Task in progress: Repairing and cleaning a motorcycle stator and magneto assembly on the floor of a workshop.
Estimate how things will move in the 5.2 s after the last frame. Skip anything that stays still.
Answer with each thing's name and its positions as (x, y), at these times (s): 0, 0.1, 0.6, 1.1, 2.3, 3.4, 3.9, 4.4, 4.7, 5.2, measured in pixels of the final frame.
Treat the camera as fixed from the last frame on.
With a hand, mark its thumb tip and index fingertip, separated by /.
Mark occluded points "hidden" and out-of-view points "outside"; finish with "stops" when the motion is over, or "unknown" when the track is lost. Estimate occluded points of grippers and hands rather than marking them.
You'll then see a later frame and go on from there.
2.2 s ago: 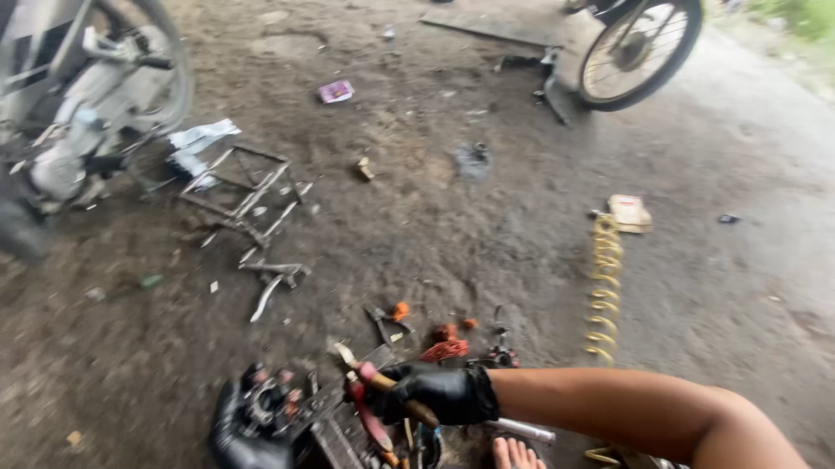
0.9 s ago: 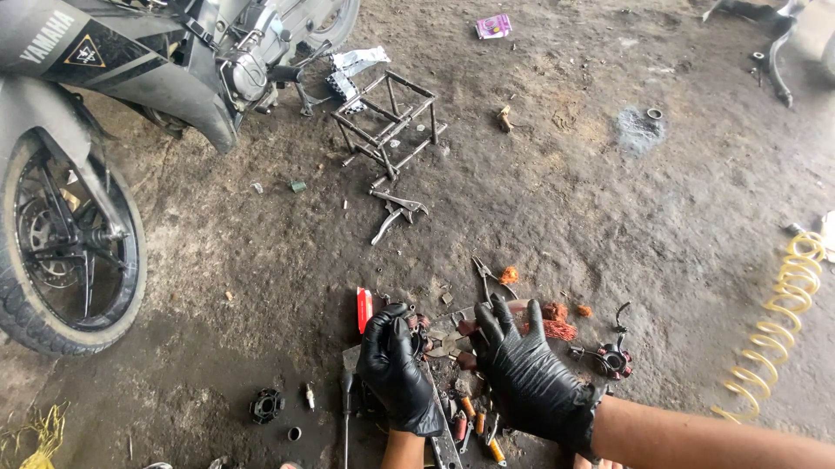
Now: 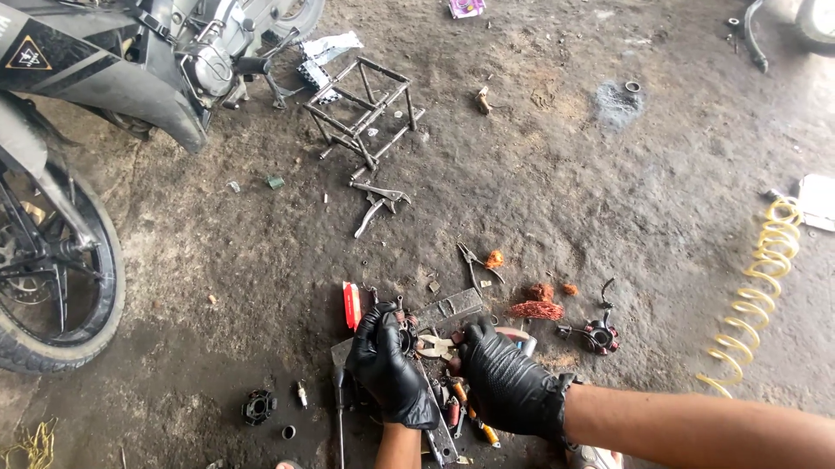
stator with copper coils: (401, 334) (401, 334) (405, 336) (378, 328) (405, 334) (412, 330) (410, 357) stops
red-handled pliers: (462, 347) (463, 347) (466, 349) (462, 369) (466, 366) (465, 357) (470, 401) (469, 392) (467, 390) (462, 387)
left hand: (383, 321)/(387, 307) (384, 321)/(390, 307) (386, 321)/(395, 309) (345, 323)/(357, 303) (379, 319)/(390, 303) (379, 310)/(399, 298) (372, 308)/(396, 344) (379, 309)/(400, 343) (376, 308)/(398, 344) (370, 307)/(399, 329)
right hand: (476, 394)/(461, 371) (479, 395)/(463, 377) (487, 395)/(467, 376) (466, 387)/(463, 384) (458, 390)/(447, 364) (473, 373)/(479, 378) (471, 421)/(477, 417) (472, 401)/(471, 410) (469, 404)/(463, 407) (462, 392)/(459, 398)

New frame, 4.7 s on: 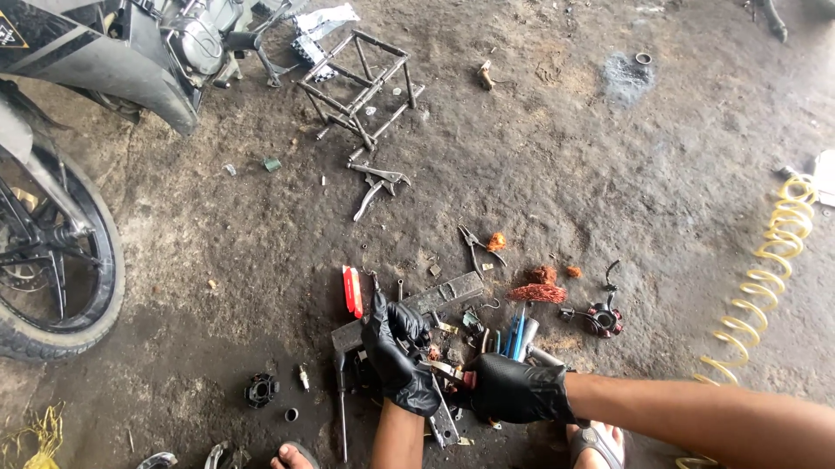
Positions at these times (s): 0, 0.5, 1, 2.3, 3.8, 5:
stator with copper coils: (412, 344) (412, 342) (400, 340) (425, 341) (422, 350) (428, 351)
red-handled pliers: (470, 379) (465, 376) (458, 372) (483, 372) (488, 386) (489, 389)
left hand: (377, 298)/(399, 334) (370, 298)/(400, 319) (365, 301)/(401, 307) (432, 322)/(431, 323) (426, 324)/(416, 330) (444, 328)/(435, 338)
right hand: (472, 393)/(466, 395) (464, 381)/(462, 387) (455, 379)/(452, 397) (475, 356)/(485, 362) (488, 419)/(500, 414) (483, 409)/(487, 420)

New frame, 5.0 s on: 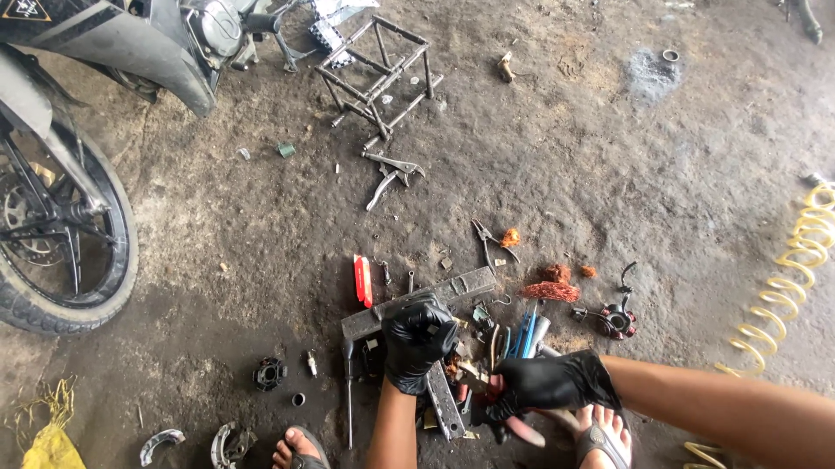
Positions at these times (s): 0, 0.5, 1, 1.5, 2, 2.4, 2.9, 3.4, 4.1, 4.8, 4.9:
stator with copper coils: (438, 344) (437, 331) (428, 331) (436, 339) (438, 337) (442, 340) (440, 340) (441, 336) (438, 317) (426, 330) (426, 330)
red-handled pliers: (497, 384) (491, 365) (486, 369) (487, 376) (489, 371) (484, 373) (487, 381) (486, 370) (494, 346) (488, 345) (487, 342)
left hand: (455, 321)/(445, 331) (449, 302)/(441, 314) (427, 304)/(421, 309) (443, 312)/(430, 320) (434, 306)/(432, 314) (442, 309)/(438, 314) (444, 316)/(437, 320) (448, 312)/(437, 319) (420, 284)/(443, 288) (417, 316)/(421, 317) (419, 313)/(424, 313)
right hand: (490, 404)/(494, 416) (483, 378)/(485, 369) (490, 395)/(485, 388) (488, 402)/(475, 402) (481, 370)/(490, 390) (476, 384)/(476, 393) (476, 401)/(478, 395) (486, 393)/(483, 389) (491, 363)/(476, 351) (492, 353)/(491, 341) (492, 345)/(491, 332)

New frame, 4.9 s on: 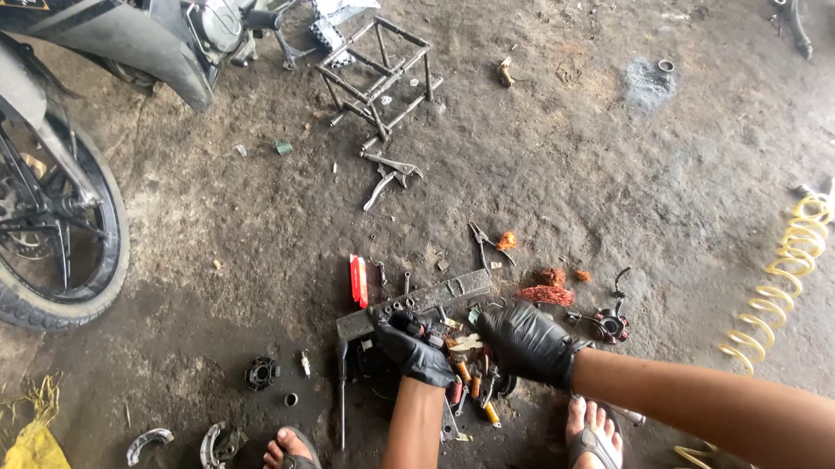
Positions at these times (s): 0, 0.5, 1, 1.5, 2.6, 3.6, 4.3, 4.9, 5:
stator with copper coils: (424, 331) (433, 328) (427, 322) (439, 318) (461, 328) (468, 341) (474, 334) (472, 327) (465, 327)
red-handled pliers: (485, 344) (495, 365) (486, 347) (500, 347) (494, 340) (505, 338) (510, 336) stops
small clump of copper wire: hidden hidden hidden hidden hidden (477, 350) (480, 347) (485, 322) (480, 318)
left hand: (417, 313)/(423, 314) (417, 304)/(429, 306) (410, 301)/(429, 301) (450, 311)/(444, 300) (440, 298)/(453, 306) (451, 314)/(456, 312) (448, 299)/(457, 306) (447, 323)/(450, 283) (461, 344)/(459, 303)
right hand: (490, 347)/(489, 333) (487, 381)/(488, 381) (478, 358)/(485, 366) (484, 357)/(485, 373) (485, 350)/(477, 329) (513, 351)/(503, 330) (517, 335)/(503, 320) (505, 359)/(499, 346) (507, 357)/(504, 336)

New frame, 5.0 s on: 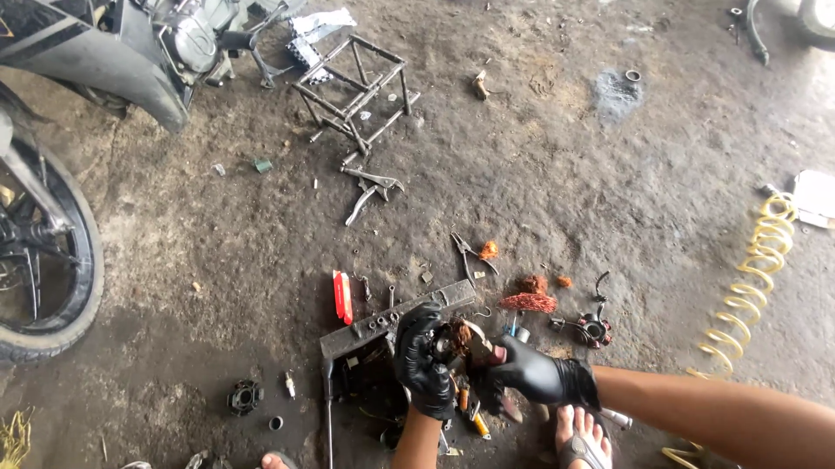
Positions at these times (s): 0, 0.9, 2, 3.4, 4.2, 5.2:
stator with copper coils: (445, 343) (441, 336) (436, 326) (418, 323) (365, 326) hidden
red-handled pliers: (494, 356) (483, 341) (471, 326) (446, 335) (417, 350) (440, 342)
small clump of copper wire: (462, 334) (453, 299) (446, 290) (427, 292) (397, 312) (416, 308)
left hand: (442, 360)/(439, 319) (460, 336)/(443, 325) (435, 316)/(435, 312) (397, 304)/(415, 303) (345, 313)/(361, 307) (397, 322)/(397, 305)
right hand: (492, 371)/(488, 350) (474, 350)/(473, 369) (454, 336)/(457, 349) (431, 330)/(428, 341) (415, 350)/(412, 352) (436, 340)/(432, 351)

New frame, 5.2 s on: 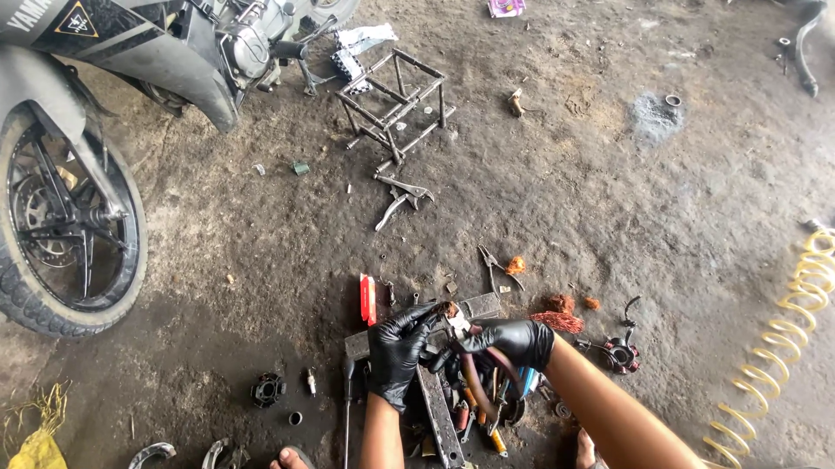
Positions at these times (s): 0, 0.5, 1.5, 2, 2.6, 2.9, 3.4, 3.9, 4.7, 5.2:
stator with copper coils: hidden hidden hidden (394, 341) (394, 342) (393, 334) (398, 328) (378, 329) (388, 345) (397, 326)
red-handled pliers: (472, 345) (481, 384) (488, 427) stops
small clump of copper wire: (450, 310) (423, 302) (442, 312) (469, 292) (568, 278) stops
left hand: (427, 323)/(428, 306) (410, 318)/(406, 303) (424, 314)/(424, 307) (356, 299)/(389, 295) (356, 306)/(377, 306) (354, 306)/(379, 313) (383, 305)/(398, 307) (349, 309)/(368, 305) (380, 320)/(412, 314) (351, 303)/(395, 289)
right hand: (464, 343)/(458, 354) (476, 358)/(474, 361) (451, 308)/(436, 310) (480, 306)/(468, 304) (447, 332)/(438, 328) (432, 340)/(420, 326) (421, 338)/(413, 316) (423, 325)/(411, 317) (411, 346)/(397, 313) (408, 342)/(409, 306)

